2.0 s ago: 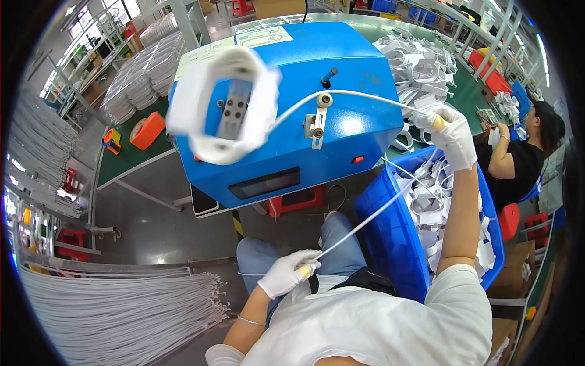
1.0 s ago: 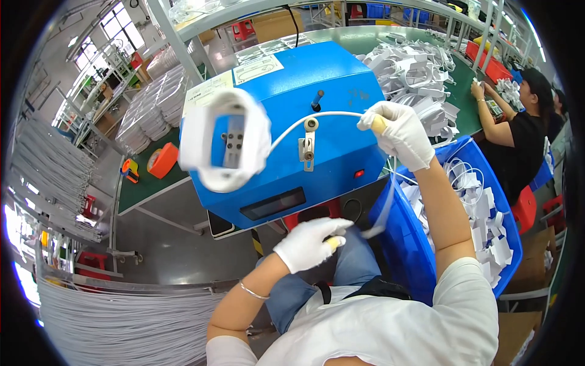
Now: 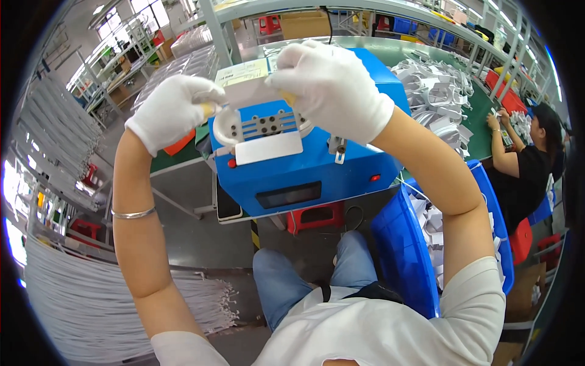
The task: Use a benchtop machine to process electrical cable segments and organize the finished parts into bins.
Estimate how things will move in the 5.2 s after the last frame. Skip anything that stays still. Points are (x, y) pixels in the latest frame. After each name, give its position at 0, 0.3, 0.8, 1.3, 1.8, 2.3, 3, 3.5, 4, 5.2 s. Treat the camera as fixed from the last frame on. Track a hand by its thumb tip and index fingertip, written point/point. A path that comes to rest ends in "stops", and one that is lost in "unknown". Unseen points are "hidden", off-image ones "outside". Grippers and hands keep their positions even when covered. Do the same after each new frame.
white cable: (222, 128) (252, 98) (246, 101) (244, 101) (284, 107) (276, 99) (296, 108) (411, 67) hidden hidden
white cardboard sleeve: (265, 133) (265, 133) (265, 133) (265, 133) (269, 137) (268, 131) (309, 142) (408, 67) hidden hidden
left hand: (213, 109)/(222, 103) (227, 104)/(234, 87) (242, 96)/(241, 76) (243, 107)/(242, 91) (216, 98)/(217, 93) (192, 109)/(189, 102) (243, 159)/(257, 130) (272, 275)/(271, 255) (271, 265)/(270, 254) (344, 145)/(346, 130)
right hand: (288, 82)/(277, 75) (290, 97)/(282, 89) (263, 93)/(258, 83) (270, 95)/(252, 90) (264, 116)/(289, 111) (304, 159)/(315, 157) (309, 163)/(308, 158) (418, 78)/(410, 74) (456, 179)/(457, 180) (432, 204)/(432, 216)

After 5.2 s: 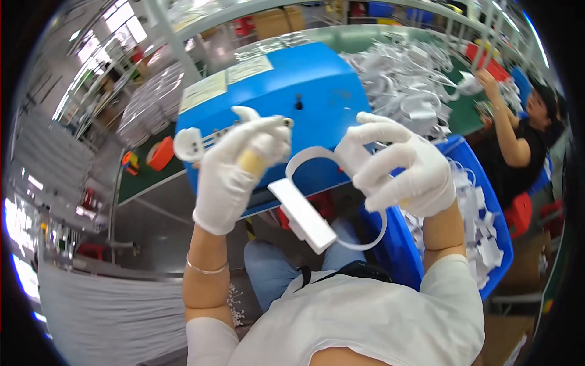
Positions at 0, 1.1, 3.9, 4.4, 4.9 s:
white cable: (464, 174) (464, 174) (393, 178) (294, 205) (283, 211)
white cardboard sleeve: (324, 197) (213, 140) stops
left hand: (270, 149)/(279, 133) (206, 167)/(213, 167) (241, 278)/(243, 268) (95, 218)/(100, 191) (236, 180)/(260, 178)
right hand: (378, 190)/(376, 203) (231, 100)/(229, 95) (416, 86)/(398, 69) (320, 216)/(323, 221) (309, 204)/(304, 204)

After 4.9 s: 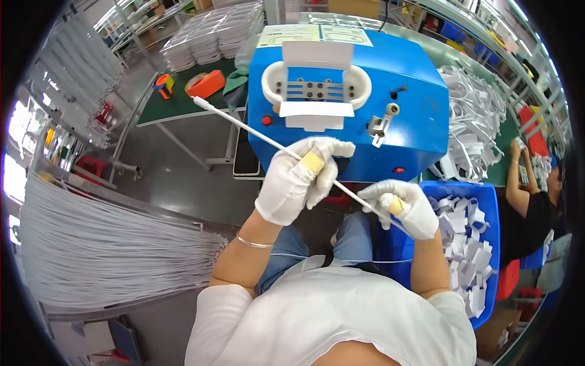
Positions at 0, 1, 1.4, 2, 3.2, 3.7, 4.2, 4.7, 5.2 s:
white cable: (352, 195) (429, 151) (438, 146) (454, 93) (467, 149) (424, 145) (413, 131) (386, 105) (364, 78)
left hand: (325, 145)/(346, 153) (257, 95)/(259, 98) (272, 104)/(267, 103) (285, 220)/(282, 211) (349, 255)/(349, 253) (350, 252)/(354, 242) (334, 253)/(339, 246) (349, 231)/(357, 218) (330, 31)/(355, 37)
right hand: (379, 198)/(365, 194) (439, 160)/(446, 163) (451, 152)/(454, 153) (459, 95)/(459, 98) (488, 173)/(485, 179) (450, 165)/(448, 176) (443, 154)/(439, 168) (425, 135)/(419, 145) (362, 25)/(359, 19)

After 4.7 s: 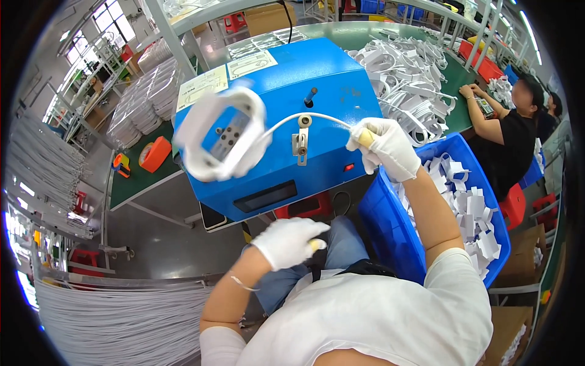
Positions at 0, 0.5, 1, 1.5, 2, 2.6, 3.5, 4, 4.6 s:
white cable: (311, 114) (274, 102) (207, 117) (226, 104) (215, 111) (218, 109) (212, 114) (383, 59) hidden
white cardboard sleeve: (222, 135) (222, 135) (222, 135) (222, 135) (222, 135) (222, 135) (234, 145) (361, 36) hidden
left hand: (323, 243)/(328, 227) (227, 73)/(250, 69) (180, 127)/(187, 118) (212, 120)/(212, 108) (217, 118)/(210, 100) (213, 117)/(207, 103) (213, 177)/(232, 170) (235, 225)/(217, 173) (213, 203)/(214, 183)
right hand: (357, 128)/(356, 139) (263, 48)/(259, 43) (248, 101)/(238, 99) (245, 99)/(243, 91) (234, 102)/(224, 100) (234, 100)/(230, 94) (236, 115)/(233, 104) (379, 48)/(379, 51) (427, 191)/(427, 186)

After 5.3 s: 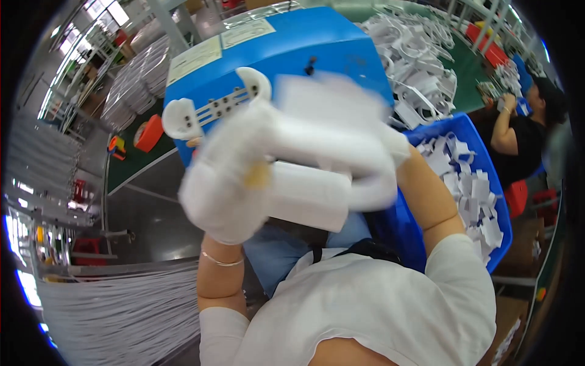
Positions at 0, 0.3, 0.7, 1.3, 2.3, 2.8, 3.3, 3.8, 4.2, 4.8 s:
white cardboard sleeve: (320, 156) (221, 104) (219, 103) (249, 83) (214, 104) stops
white cable: hidden hidden hidden hidden (108, 206) (323, 128) (332, 205) (384, 133) (306, 165) (326, 124)
left hand: (259, 140)/(266, 115) (169, 105)/(160, 89) (158, 130)/(171, 122) (207, 153)/(205, 146) (202, 197)/(205, 187) (197, 244)/(195, 228) (195, 220)/(215, 230) (189, 245)/(206, 255) (226, 156)/(247, 165) (174, 134)/(179, 134)
right hand: (330, 145)/(313, 135) (281, 71)/(278, 51) (255, 77)/(250, 66) (266, 38)/(262, 28) (198, 215)/(174, 170) (373, 136)/(340, 151) (376, 207)/(358, 223) (407, 123)/(405, 110) (336, 170)/(336, 169) (360, 126)/(363, 126)

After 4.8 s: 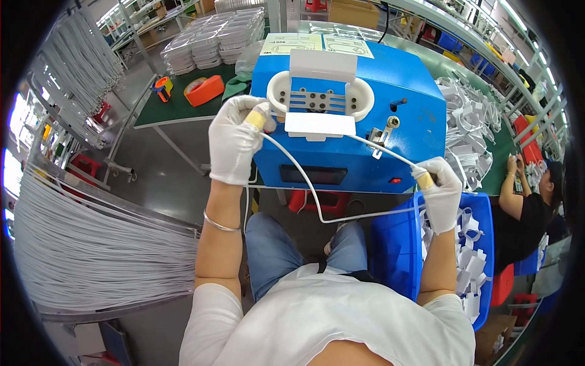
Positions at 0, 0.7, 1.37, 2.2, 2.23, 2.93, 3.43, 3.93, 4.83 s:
white cable: (398, 157) (426, 109) (458, 137) (415, 134) (411, 133) (375, 117) (373, 89) (345, 192) (325, 176)
left hand: (263, 101)/(265, 103) (268, 118)/(253, 95) (269, 249)/(276, 238) (316, 248)/(319, 239) (316, 249)/(319, 241) (352, 233)/(362, 220) (306, 118)/(311, 116) (261, 140)/(304, 138) (280, 139)/(309, 144)
right hand: (416, 170)/(417, 172) (439, 114)/(442, 115) (465, 145)/(463, 151) (435, 146)/(431, 155) (435, 147)/(430, 156) (419, 140)/(417, 143) (419, 71)/(424, 71) (371, 226)/(376, 225) (355, 203)/(350, 204)

